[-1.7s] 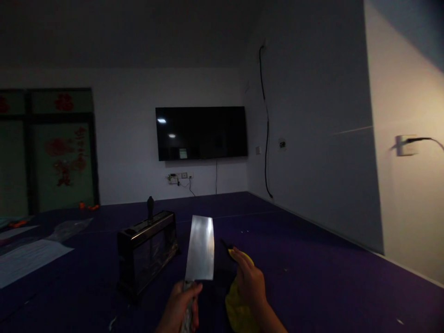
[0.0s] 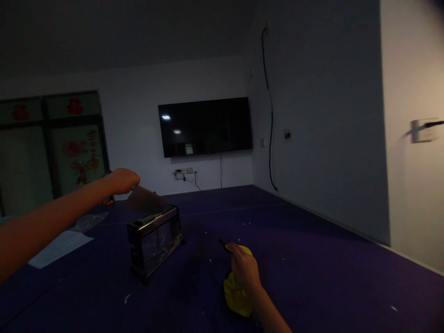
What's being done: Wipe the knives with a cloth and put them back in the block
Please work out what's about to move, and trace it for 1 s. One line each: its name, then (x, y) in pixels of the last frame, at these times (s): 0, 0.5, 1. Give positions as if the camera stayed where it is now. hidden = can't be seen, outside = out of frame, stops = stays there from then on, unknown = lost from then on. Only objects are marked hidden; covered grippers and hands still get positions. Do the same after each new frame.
steel cleaver: hidden (158, 195) (170, 225)

